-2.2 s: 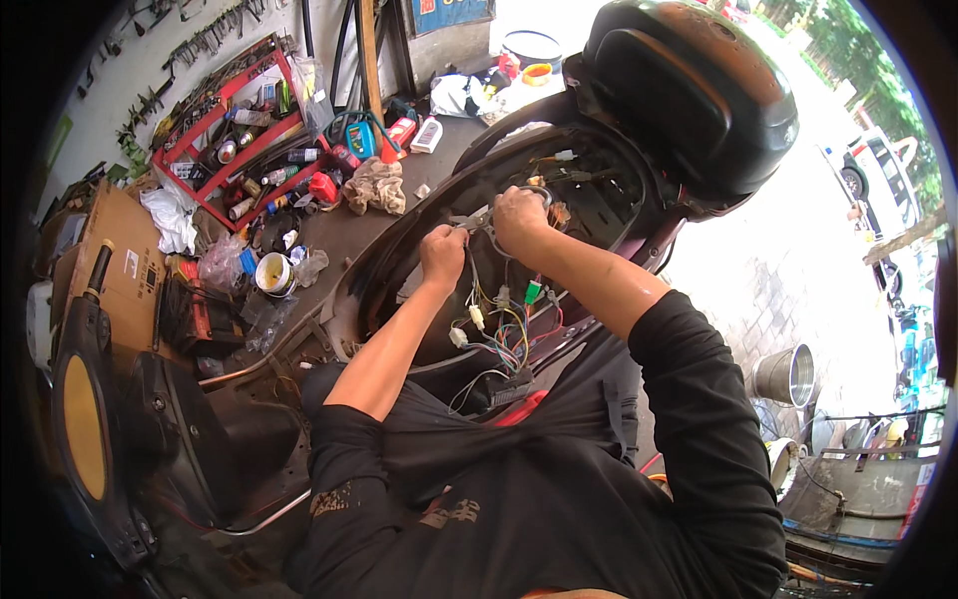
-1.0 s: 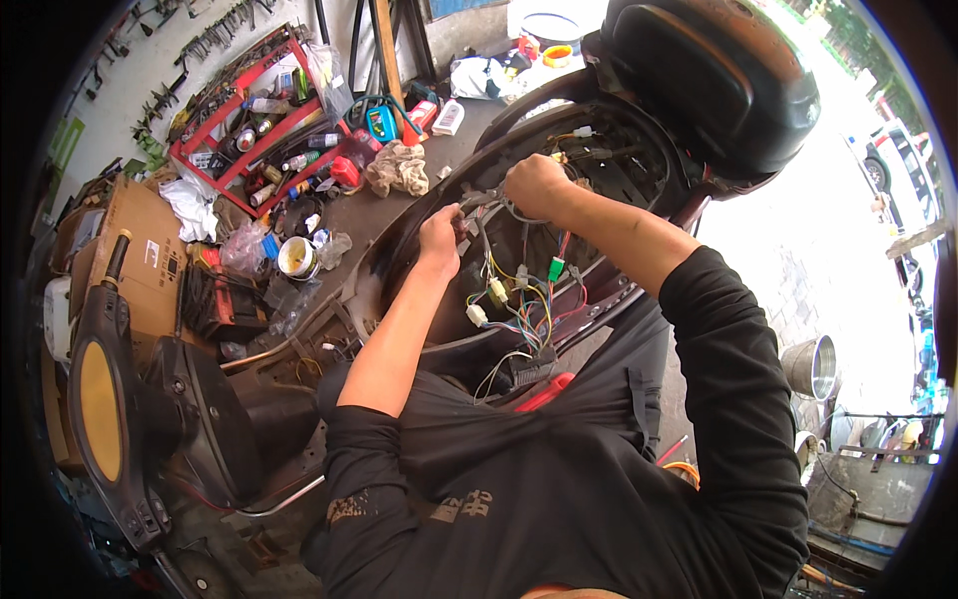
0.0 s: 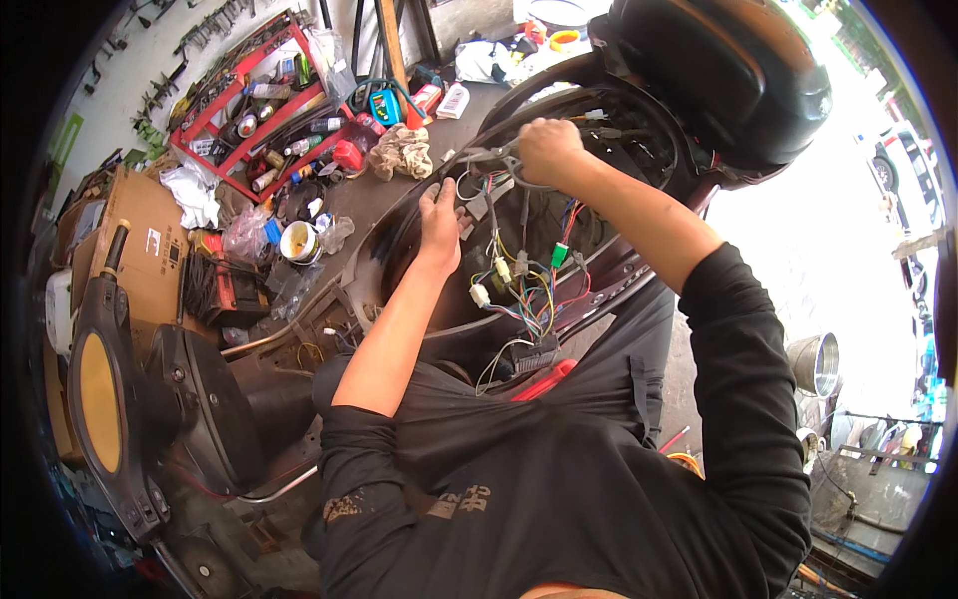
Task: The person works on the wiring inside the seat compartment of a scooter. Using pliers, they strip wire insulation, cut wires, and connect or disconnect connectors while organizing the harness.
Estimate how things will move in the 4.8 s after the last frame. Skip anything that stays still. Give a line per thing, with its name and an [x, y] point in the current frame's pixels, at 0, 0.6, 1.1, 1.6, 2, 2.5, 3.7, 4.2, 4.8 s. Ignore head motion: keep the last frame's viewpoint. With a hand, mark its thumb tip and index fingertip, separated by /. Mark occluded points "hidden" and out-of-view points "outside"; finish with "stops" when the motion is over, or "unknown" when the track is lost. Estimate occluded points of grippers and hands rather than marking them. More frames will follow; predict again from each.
large metal shears: [495, 157] [520, 185] [612, 306] [587, 351] [578, 357] [564, 354] [568, 361] [579, 338] [640, 178]
short white wire piece with connector: [473, 255] [488, 273] [501, 342] [466, 367] [488, 423] [488, 424] [278, 404] [291, 381] [336, 325]
left hand: [448, 182]/[452, 189] [489, 254]/[481, 248] [494, 341]/[494, 331] [443, 353]/[439, 360] [517, 442]/[516, 443] [519, 449]/[518, 450] [257, 378]/[265, 366] [298, 385]/[296, 390] [315, 297]/[320, 298]
right hand: [533, 163]/[536, 144] [518, 217]/[553, 208] [612, 342]/[625, 325] [599, 377]/[605, 364] [588, 368]/[604, 377] [573, 361]/[591, 370] [590, 393]/[588, 378] [586, 384]/[582, 358] [631, 206]/[653, 185]

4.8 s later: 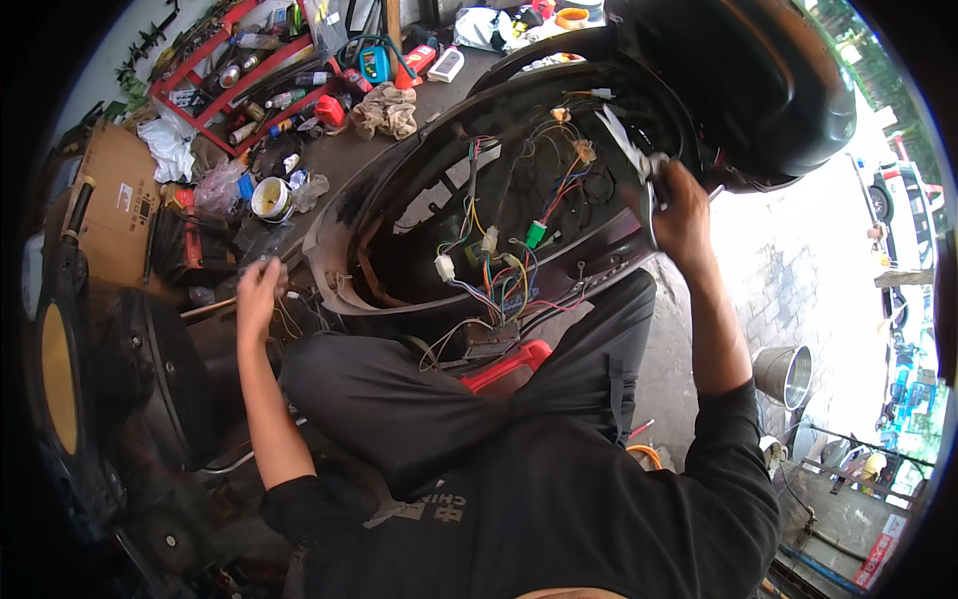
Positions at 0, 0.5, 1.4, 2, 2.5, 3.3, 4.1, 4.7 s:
large metal shears: [641, 165] [643, 112] [657, 106] [658, 108] [677, 110] [675, 112] [686, 107] [685, 108]
multicolored wiring harness with connectors: [489, 235] [489, 235] [476, 229] [485, 232] [492, 221] [482, 216] [472, 228] [472, 224]
left hand: [275, 261]/[281, 263] [464, 233]/[440, 210] [461, 188]/[457, 214] [483, 209]/[462, 165] [513, 187]/[494, 148] [478, 162]/[477, 135] [465, 200]/[450, 192] [441, 191]/[446, 198]
right hand: [627, 194]/[654, 175] [632, 133]/[656, 122] [638, 130]/[665, 133] [640, 130]/[667, 132] [653, 123]/[672, 132] [655, 124]/[676, 137] [659, 122]/[672, 128] [657, 120]/[671, 124]

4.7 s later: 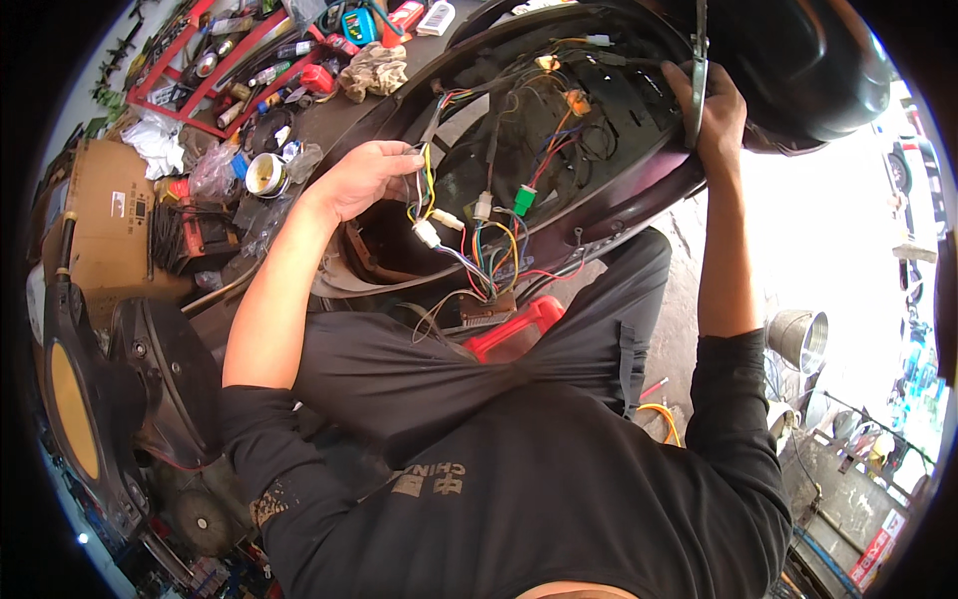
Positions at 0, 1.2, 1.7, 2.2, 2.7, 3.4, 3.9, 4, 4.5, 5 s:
large metal shears: [699, 55] [702, 58] [667, 52] [675, 61] [688, 71] [688, 79] [711, 91] [716, 90] [720, 89] [737, 99]
multicolored wiring harness with connectors: [457, 192] [466, 190] [507, 193] [551, 161] [512, 166] [504, 171] [497, 175] [495, 172] [487, 156] [484, 154]
left hand: [421, 157]/[429, 164] [444, 150]/[430, 133] [552, 169]/[540, 144] [582, 121]/[579, 125] [526, 205]/[534, 175] [517, 105]/[508, 80] [517, 133]/[518, 118] [519, 118]/[521, 107] [477, 37]/[481, 31] [554, 132]/[581, 124]
right hand: [666, 68]/[684, 73] [669, 72]/[685, 77] [653, 73]/[677, 82] [665, 85]/[685, 86] [671, 84]/[686, 86] [667, 92]/[690, 88] [670, 95]/[691, 96] [672, 95]/[692, 96] [675, 96]/[693, 96] [687, 104]/[702, 102]

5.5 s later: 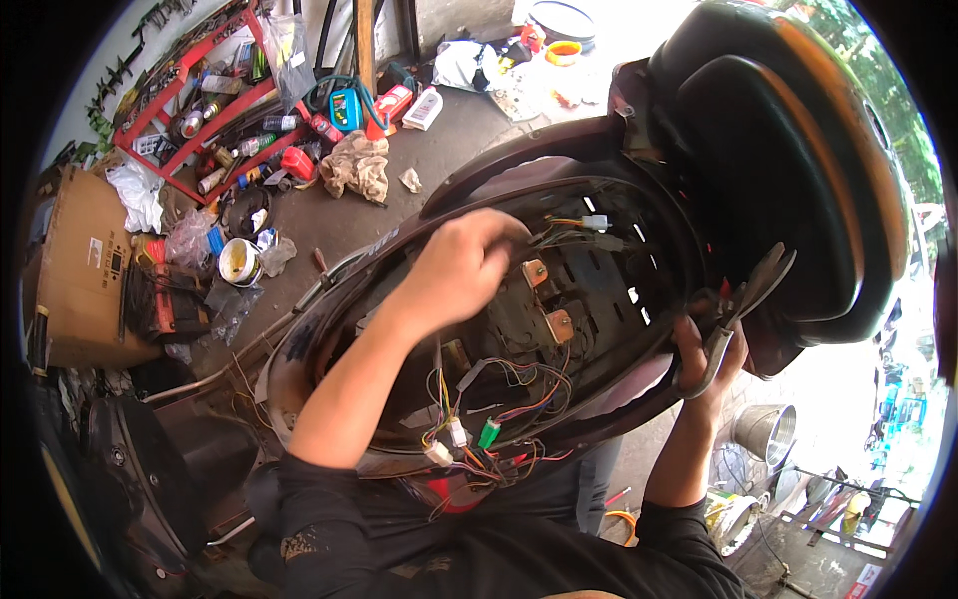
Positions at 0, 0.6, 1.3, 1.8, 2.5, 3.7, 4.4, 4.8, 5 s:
large metal shears: [733, 311] [705, 292] [719, 276] [725, 275] [712, 264] [691, 256] [691, 251] [692, 255] [695, 258]
multicolored wiring harness with connectors: [451, 374] [449, 372] [459, 365] [462, 366] [453, 359] [448, 351] [440, 347] [442, 346] [447, 344]
left hand: [508, 250]/[524, 236] [504, 217]/[503, 194] [425, 230]/[430, 223] [392, 222]/[399, 215] [417, 231]/[425, 221] [434, 284]/[448, 272] [403, 285]/[406, 272] [397, 285]/[402, 277] [403, 274]/[408, 281]
right hand: [676, 320]/[693, 310] [661, 309]/[678, 303] [674, 287]/[685, 288] [681, 281]/[691, 285] [670, 280]/[682, 279] [657, 278]/[673, 281] stops

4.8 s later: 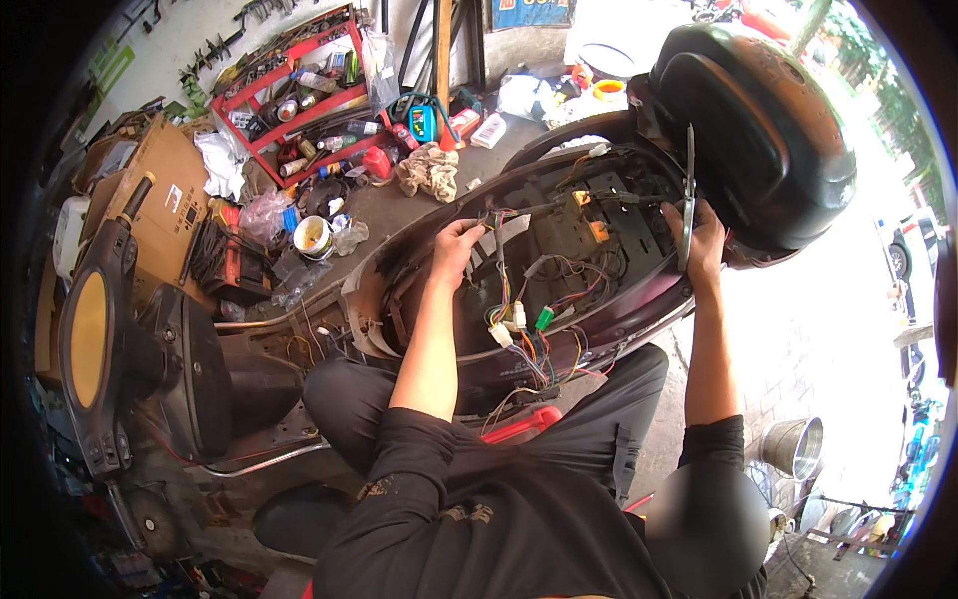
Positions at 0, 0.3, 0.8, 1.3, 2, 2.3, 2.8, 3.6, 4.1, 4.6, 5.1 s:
large metal shears: [690, 190] [691, 190] [696, 193] [697, 193] [700, 191] [700, 191] [696, 190] [698, 196] [504, 250] [498, 263] [498, 253]
multicolored wiring harness with connectors: [506, 282] [510, 282] [515, 287] [515, 289] [513, 289] [514, 290] [515, 290] [523, 287] [531, 306] [541, 316] [538, 316]
right hand: [665, 206]/[680, 216] [666, 207]/[680, 216] [670, 209]/[683, 215] [671, 208]/[684, 214] [672, 207]/[686, 213] [671, 207]/[685, 212] [671, 206]/[683, 210] [670, 209]/[682, 212] [511, 234]/[507, 280] [487, 249]/[503, 292] [481, 243]/[498, 276]

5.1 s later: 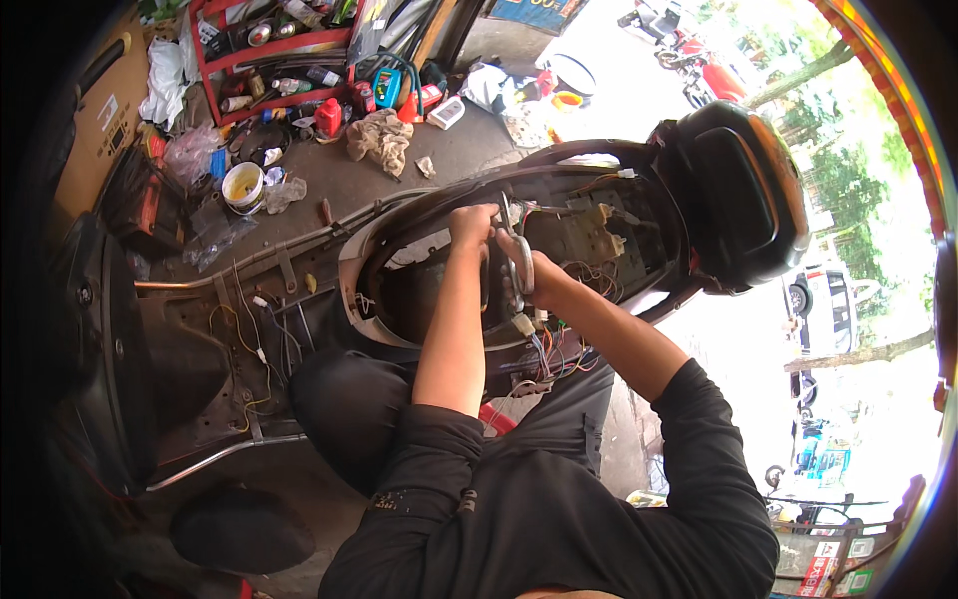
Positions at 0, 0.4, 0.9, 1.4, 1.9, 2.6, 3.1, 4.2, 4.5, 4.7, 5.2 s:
large metal shears: [513, 243] [511, 245] [564, 227] [670, 262] [646, 286] [643, 288] [622, 281] [708, 229] [739, 227] [748, 225] [743, 219]
multicolored wiring harness with connectors: [525, 310] [522, 312] [524, 276] [498, 274] [612, 305] [593, 299] [587, 301] [620, 310] [627, 310] [626, 311] [597, 306]
left hand: [494, 204]/[496, 209] [494, 207]/[495, 213] [478, 186]/[474, 201] [508, 171]/[505, 182] [619, 172]/[632, 220] [531, 151]/[571, 174] [574, 170]/[590, 203] [640, 262]/[631, 279] [626, 279]/[617, 292] [613, 283]/[601, 293] [600, 298]/[584, 300]
right hand: [501, 229]/[505, 266] [492, 243]/[506, 275] [557, 221]/[546, 250] [659, 284]/[656, 293] [628, 317]/[636, 303] [610, 309]/[616, 298] [592, 310]/[599, 298] [672, 243]/[680, 235] [703, 230]/[713, 229] [713, 228]/[720, 225] [705, 213]/[715, 212]

